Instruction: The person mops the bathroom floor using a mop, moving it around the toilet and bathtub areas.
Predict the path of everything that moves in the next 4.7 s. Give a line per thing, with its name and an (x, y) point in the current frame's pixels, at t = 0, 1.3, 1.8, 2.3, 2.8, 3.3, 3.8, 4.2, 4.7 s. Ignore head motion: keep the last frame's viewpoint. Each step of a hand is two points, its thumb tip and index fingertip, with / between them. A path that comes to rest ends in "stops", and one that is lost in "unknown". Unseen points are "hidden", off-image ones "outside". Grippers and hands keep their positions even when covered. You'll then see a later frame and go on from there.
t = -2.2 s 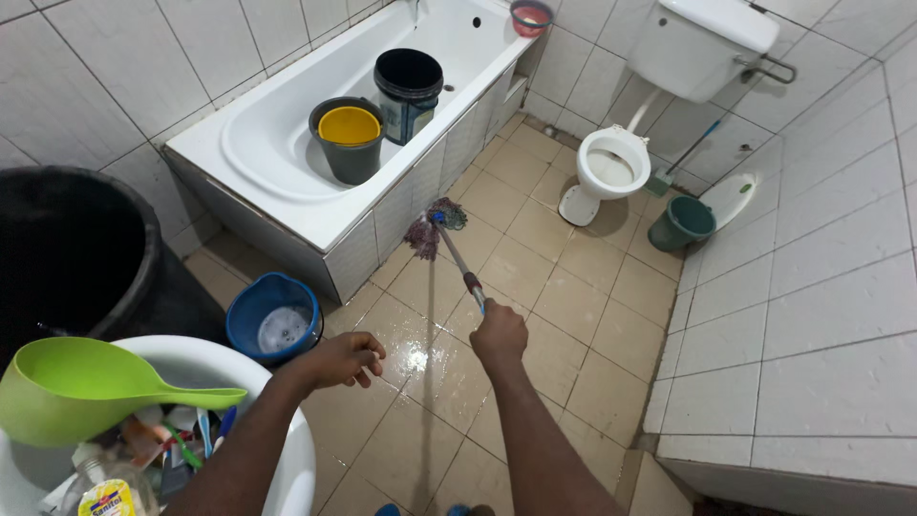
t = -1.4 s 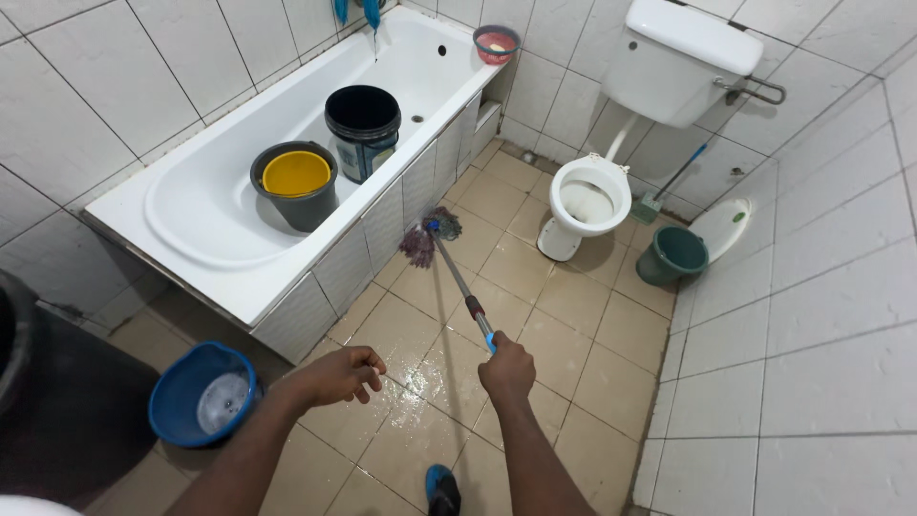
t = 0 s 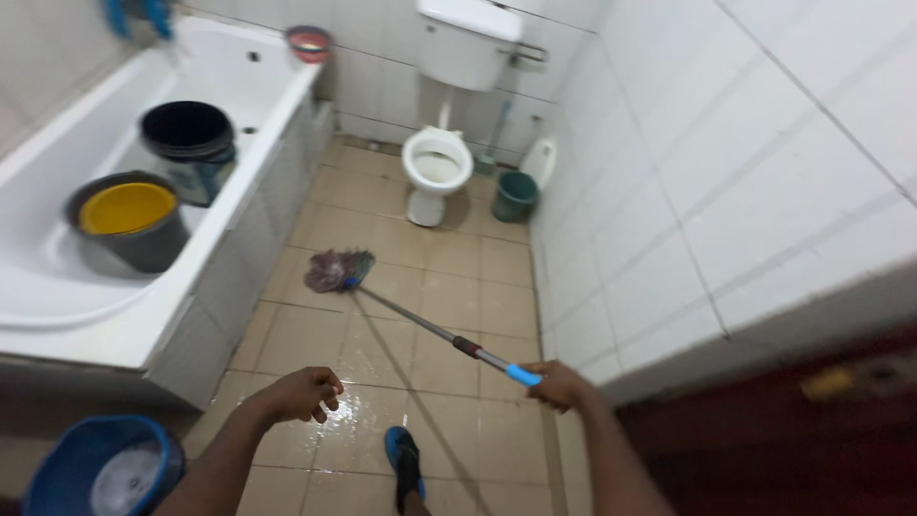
string mop with blue-grip metal handle: (420, 321) (456, 341) (532, 349) (445, 290) (401, 255) (370, 178) (371, 135) (374, 116) (382, 133)
left hand: (331, 389)/(336, 393) (377, 462)/(381, 464) (463, 459)/(463, 459) (388, 414)/(387, 416) (311, 335)/(314, 339) (292, 292)/(297, 294) (266, 222)/(271, 226) (273, 179)/(276, 186) (273, 155)/(278, 162)
right hand: (530, 394)/(517, 368) (558, 404)/(541, 386) (616, 329)/(613, 318) (499, 327)/(498, 322) (469, 302)/(460, 293) (400, 193)/(404, 199) (389, 177)/(391, 174) (402, 154)/(402, 150) (405, 187)/(407, 188)

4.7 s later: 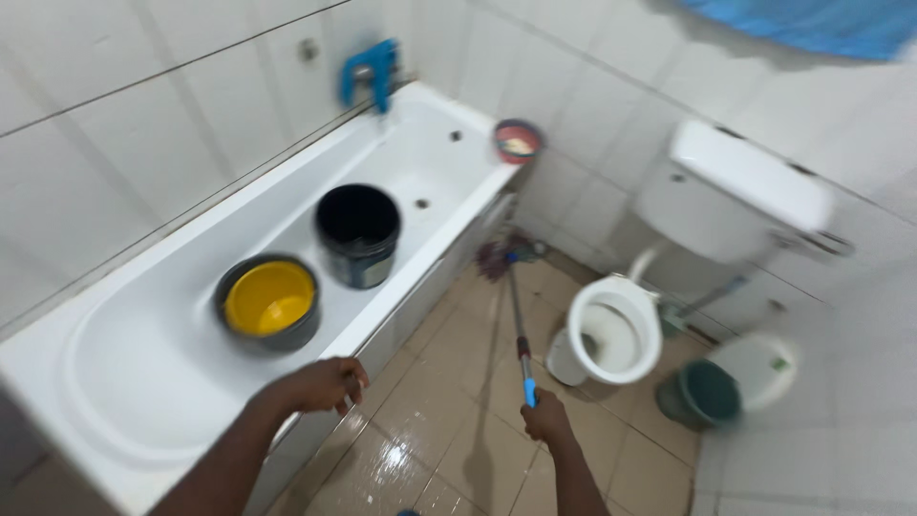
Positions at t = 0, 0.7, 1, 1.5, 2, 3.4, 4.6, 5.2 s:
string mop with blue-grip metal handle: (517, 312) outside outside outside outside outside (454, 513) outside
left hand: (355, 386)/(362, 386) outside outside outside outside outside outside outside
right hand: (527, 410)/(529, 406) outside outside outside outside outside outside outside

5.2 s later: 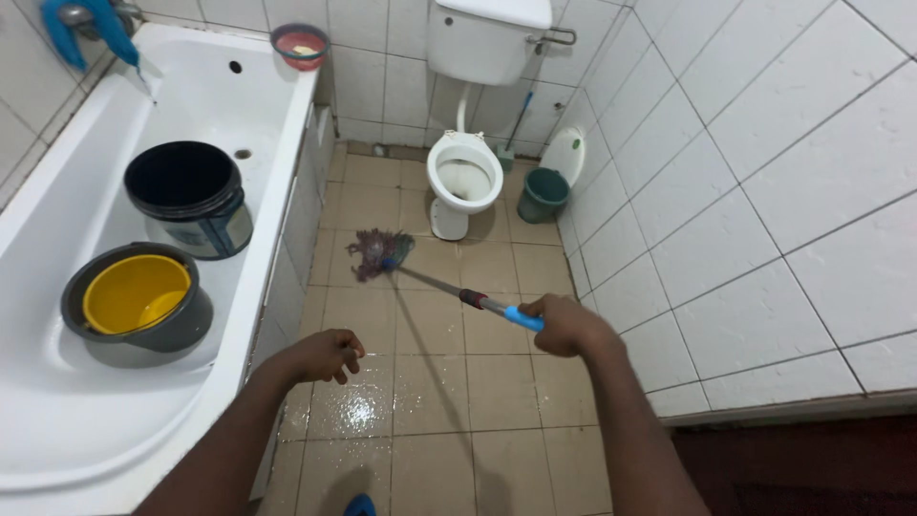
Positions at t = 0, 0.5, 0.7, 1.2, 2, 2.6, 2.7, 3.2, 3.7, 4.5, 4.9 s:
string mop with blue-grip metal handle: (440, 285) (422, 278) (426, 276) (462, 287) (499, 281) (448, 231) (452, 224) (417, 193) (403, 196) (420, 138) (417, 128)
left hand: (352, 359)/(359, 358) (352, 363)/(359, 364) (345, 376)/(352, 375) (413, 345)/(414, 351) (433, 356)/(432, 354) (375, 258)/(377, 257) (380, 241)/(382, 241) (358, 237)/(362, 239) (324, 255)/(331, 258) (344, 223)/(349, 226) (360, 213)/(362, 218)
right hand: (550, 337)/(525, 312) (497, 323)/(488, 303) (474, 341)/(474, 331) (541, 350)/(529, 337) (538, 315)/(531, 306) (533, 261)/(522, 254) (544, 239)/(530, 229) (487, 206)/(485, 202) (455, 266)/(453, 249) (457, 152)/(461, 147) (453, 160)/(456, 160)

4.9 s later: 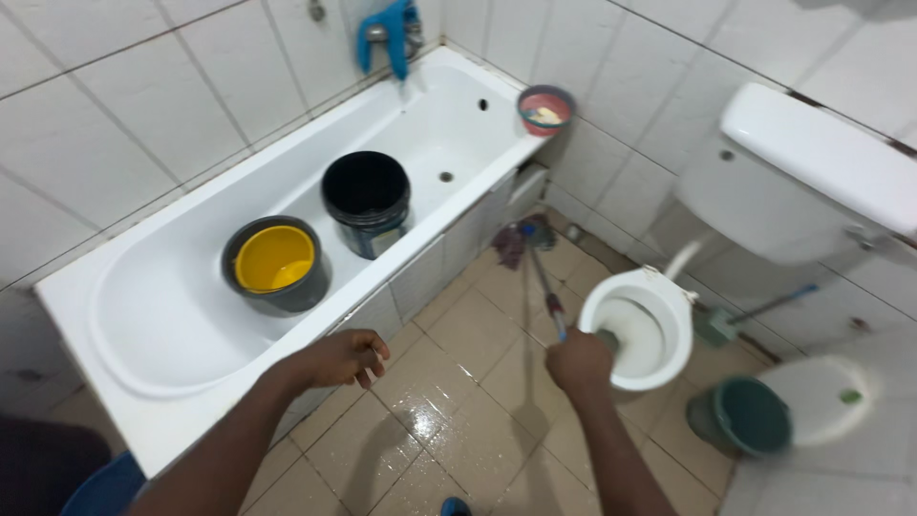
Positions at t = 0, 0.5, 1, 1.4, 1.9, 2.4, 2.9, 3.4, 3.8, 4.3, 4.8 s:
string mop with blue-grip metal handle: (543, 280) (564, 274) (518, 364) outside outside outside outside outside outside outside outside
left hand: (373, 359)/(382, 360) (320, 407)/(329, 407) (305, 455)/(319, 446) outside outside outside outside outside outside outside outside
right hand: (558, 348)/(568, 348) (575, 373)/(585, 348) (543, 493)/(547, 457) outside outside outside unknown

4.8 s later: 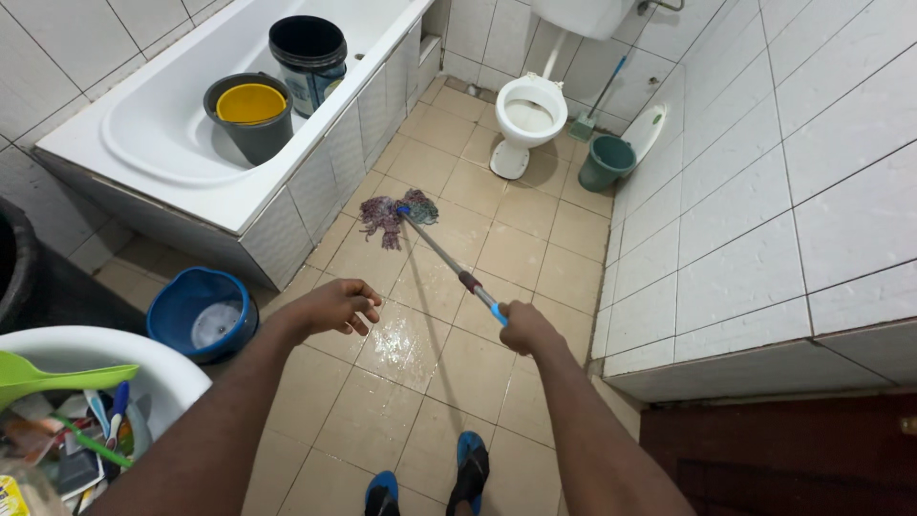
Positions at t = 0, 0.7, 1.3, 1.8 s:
string mop with blue-grip metal handle: (440, 252) (415, 244) (415, 135) (392, 88)
left hand: (367, 306)/(375, 306) (307, 223)/(351, 243) (329, 136)/(370, 155) (364, 106)/(355, 103)
right hand: (513, 332)/(500, 312) (483, 249)/(482, 228) (418, 159)/(418, 154) (411, 93)/(400, 94)

